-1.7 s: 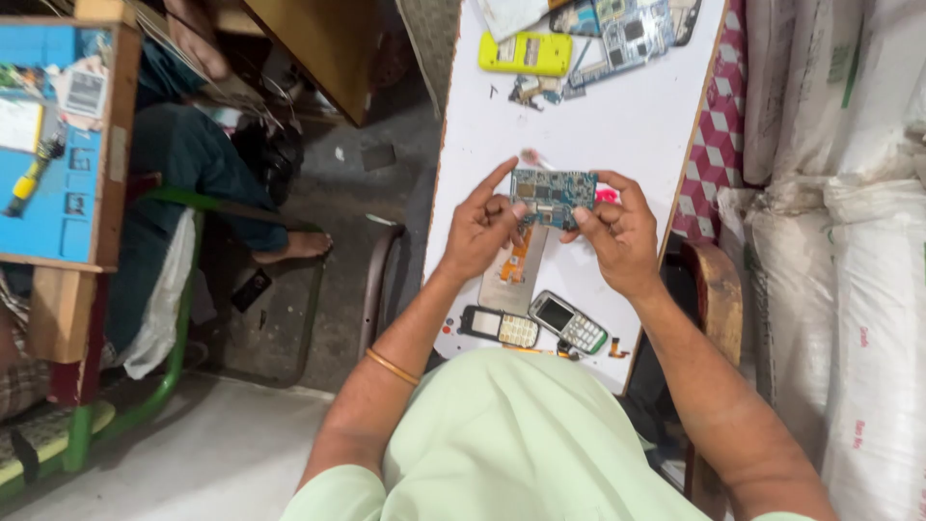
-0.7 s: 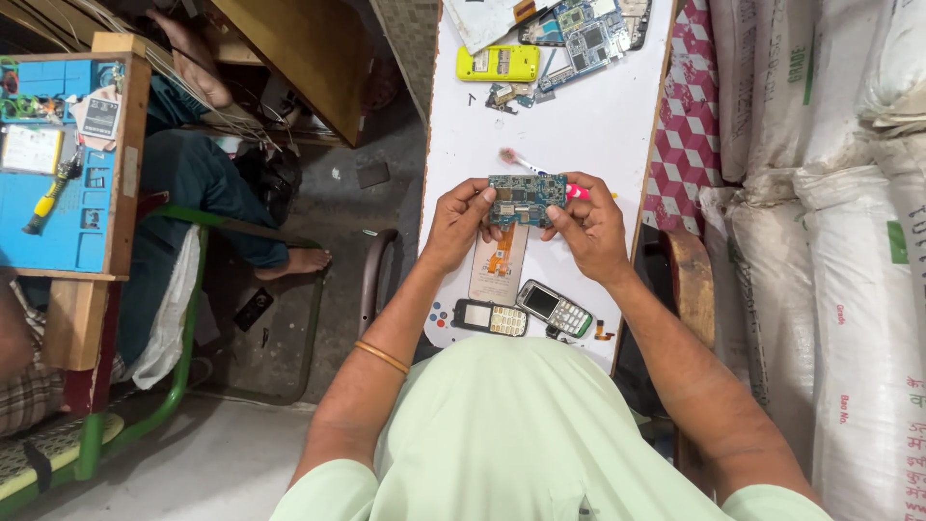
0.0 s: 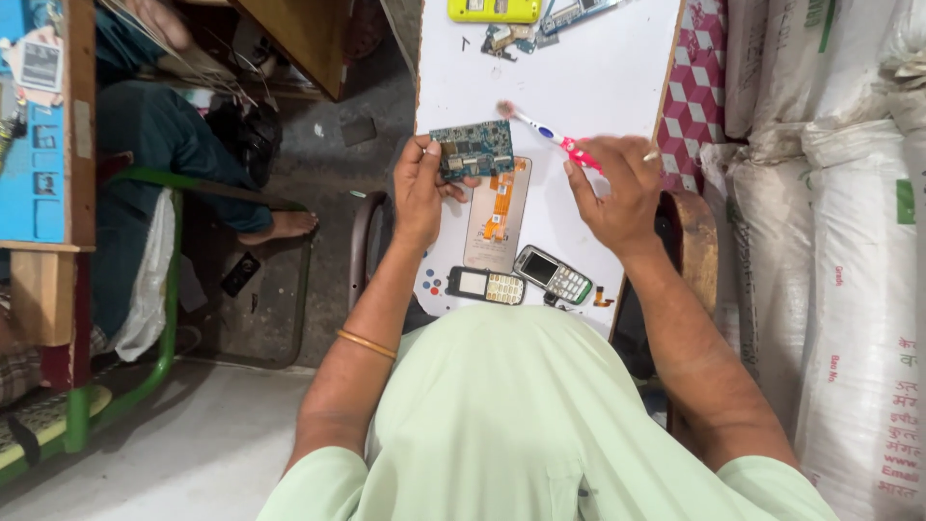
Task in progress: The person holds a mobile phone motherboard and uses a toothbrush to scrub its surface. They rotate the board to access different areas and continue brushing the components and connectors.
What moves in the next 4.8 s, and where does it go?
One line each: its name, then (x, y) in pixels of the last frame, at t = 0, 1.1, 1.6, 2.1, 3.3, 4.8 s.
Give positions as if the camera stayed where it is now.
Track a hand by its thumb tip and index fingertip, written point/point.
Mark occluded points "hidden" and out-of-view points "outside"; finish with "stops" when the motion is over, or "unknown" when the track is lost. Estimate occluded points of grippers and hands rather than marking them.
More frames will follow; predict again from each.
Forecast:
blue phone motherboard: (472, 151) (458, 130) (470, 143) (466, 152) (490, 178) (479, 147)
blue and pink toothbrush: (561, 142) (554, 157) (540, 159) (535, 183) (525, 179) (529, 165)
left hand: (434, 144)/(449, 146) (433, 142)/(430, 120) (440, 146)/(440, 122) (433, 148)/(434, 129) (481, 188)/(477, 145) (453, 158)/(447, 122)
right hand: (569, 164)/(578, 148) (557, 169)/(559, 149) (548, 172)/(542, 156) (548, 195)/(543, 186) (534, 195)/(523, 178) (538, 179)/(531, 161)

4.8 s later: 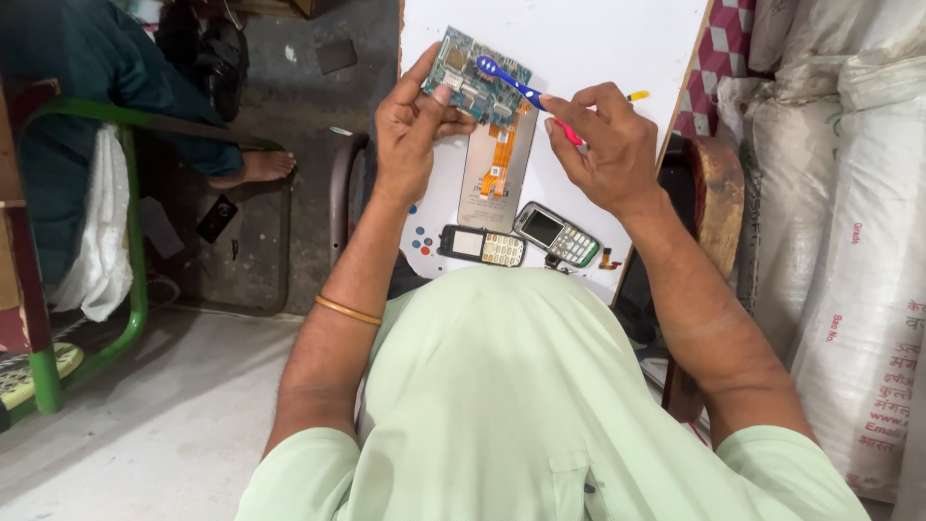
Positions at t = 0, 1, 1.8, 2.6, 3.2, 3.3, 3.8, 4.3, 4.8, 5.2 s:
blue phone motherboard: (479, 78) (475, 74) (488, 97) (510, 119) (500, 93) (488, 75) (479, 54) (483, 70) (497, 82) (510, 97)
blue and pink toothbrush: (544, 104) (541, 112) (542, 99) (554, 94) (573, 83) (573, 87) (536, 109) (542, 115) (534, 119) (533, 99)
left hand: (449, 92)/(440, 45) (437, 88)/(436, 48) (460, 102)/(456, 51) (499, 136)/(495, 73) (486, 108)/(468, 59) (469, 91)/(452, 44) (445, 83)/(430, 36) (447, 90)/(442, 53) (457, 98)/(458, 61) (475, 106)/(483, 73)
right hand: (549, 120)/(543, 98) (562, 124)/(543, 114) (542, 122)/(562, 63) (547, 120)/(556, 81) (559, 101)/(574, 61) (558, 102)/(573, 62) (538, 119)/(535, 100) (551, 124)/(544, 113) (546, 133)/(537, 122) (539, 111)/(535, 98)

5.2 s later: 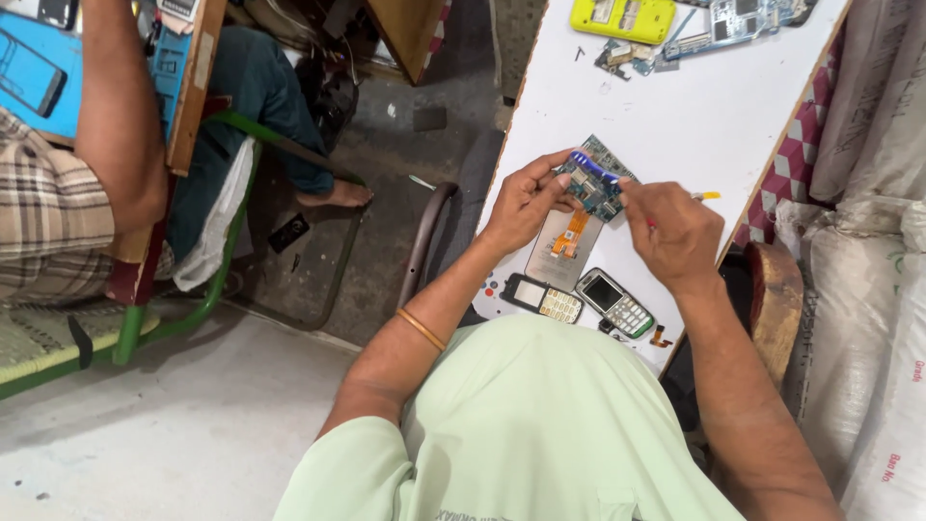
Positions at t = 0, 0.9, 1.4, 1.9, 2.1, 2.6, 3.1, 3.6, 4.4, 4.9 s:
blue phone motherboard: (598, 178) (592, 175) (582, 158) (586, 169) (581, 157) (584, 164) (572, 145) (589, 165) (600, 167) (602, 170)
blue and pink toothbrush: (622, 184) (619, 186) (608, 195) (617, 201) (624, 200) (614, 203) (652, 196) (619, 189) (648, 171) (653, 171)
left hand: (566, 180)/(578, 155) (559, 179)/(569, 152) (546, 166)/(551, 137) (552, 169)/(560, 141) (547, 163)/(552, 136) (548, 165)/(555, 139) (536, 152)/(539, 126) (553, 165)/(562, 139) (558, 172)/(562, 150) (571, 186)/(565, 150)
right hand: (625, 194)/(624, 183) (620, 195)/(621, 185) (614, 206)/(613, 194) (621, 212)/(624, 210) (630, 214)/(633, 211) (621, 217)/(620, 209) (658, 206)/(658, 204) (622, 199)/(627, 196) (632, 192)/(633, 197) (638, 187)/(635, 197)

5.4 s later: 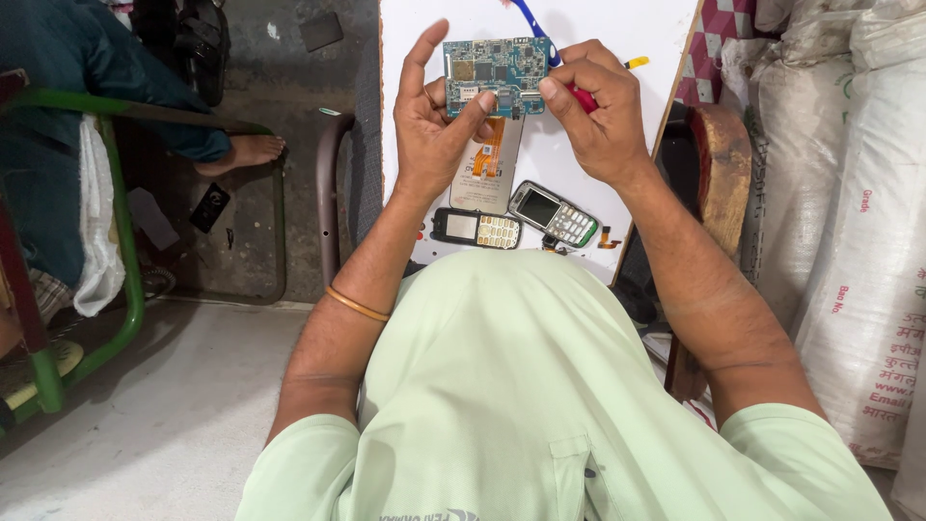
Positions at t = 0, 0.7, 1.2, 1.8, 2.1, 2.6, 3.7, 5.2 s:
blue and pink toothbrush: (556, 59) (553, 60) (555, 59) (552, 63) (566, 49) (557, 47) (565, 46) (539, 83)
left hand: (490, 99)/(446, 32) (478, 94)/(448, 32) (490, 107)/(447, 35) (470, 91)/(452, 33) (447, 78)/(454, 26) (440, 75)/(443, 24) (448, 84)/(451, 47) (442, 67)/(440, 50)
right hand: (543, 87)/(543, 94) (532, 102)/(544, 97) (532, 101)/(547, 99) (532, 100)/(546, 101) (558, 74)/(555, 88) (557, 79)/(550, 87) (561, 79)/(555, 79) (523, 115)/(528, 109)

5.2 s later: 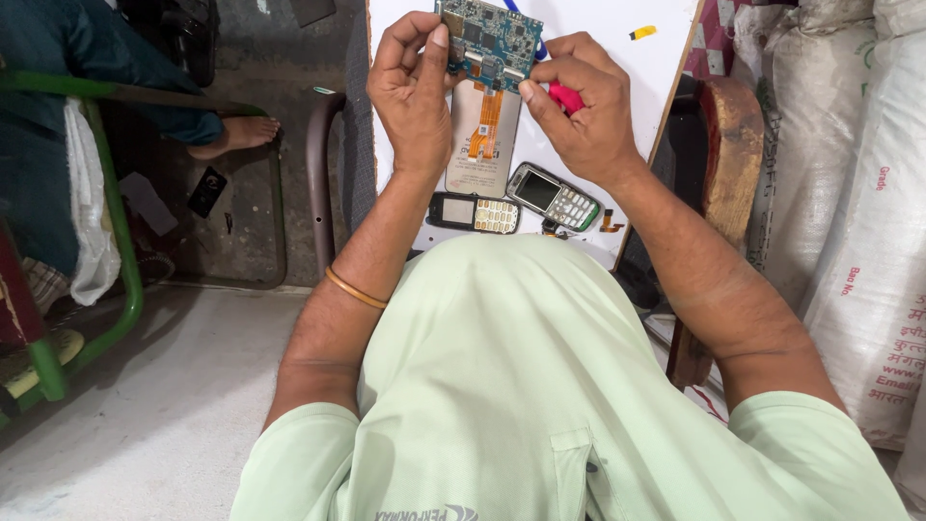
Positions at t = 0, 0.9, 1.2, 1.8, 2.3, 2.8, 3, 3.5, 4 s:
blue phone motherboard: (488, 42) (506, 49) (500, 54) (508, 51) (507, 50) (503, 39) (519, 31) (522, 11) (510, 1)
blue and pink toothbrush: (543, 55) (602, 40) (572, 30) (576, 33) (577, 32) (571, 34) (581, 33) (588, 13) (584, 3)
left hand: (439, 38)/(437, 20) (439, 63)/(443, 21) (433, 57)/(440, 15) (441, 54)/(446, 13) (441, 51)/(447, 11) (445, 65)/(443, 33) (482, 72)/(466, 12) (491, 65)/outside (468, 39)/outside
right hand: (525, 90)/(531, 84) (575, 40)/(572, 57) (562, 54)/(570, 73) (570, 55)/(576, 84) (566, 58)/(573, 77) (563, 68)/(570, 70) (566, 75)/(573, 65) (564, 67)/(576, 50) (554, 49)/(570, 42)

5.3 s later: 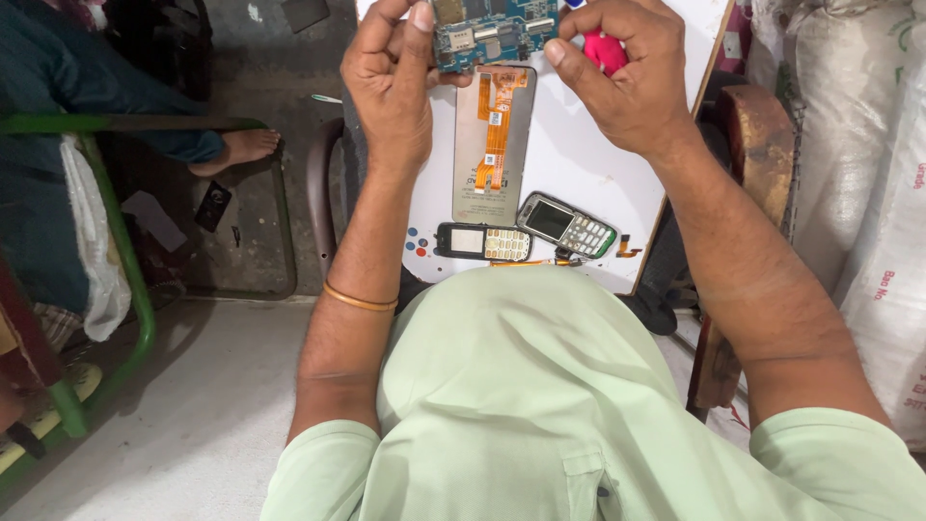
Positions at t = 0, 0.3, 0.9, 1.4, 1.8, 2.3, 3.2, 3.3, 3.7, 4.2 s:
left hand: (421, 20)/outside (422, 27)/outside (480, 48)/outside (465, 38)/(443, 2) (464, 39)/(448, 20) (466, 40)/(448, 22) (466, 40)/(451, 30) (466, 40)/(451, 28) (468, 41)/(453, 40) (436, 40)/(450, 28)
right hand: (555, 45)/(565, 50) (557, 37)/(572, 53) (553, 36)/(575, 58) (543, 51)/(558, 61) (532, 70)/(554, 59) (535, 67)/(553, 60) (542, 58)/(552, 52) (542, 57)/(551, 52) (557, 42)/(563, 52) (565, 38)/(567, 49)

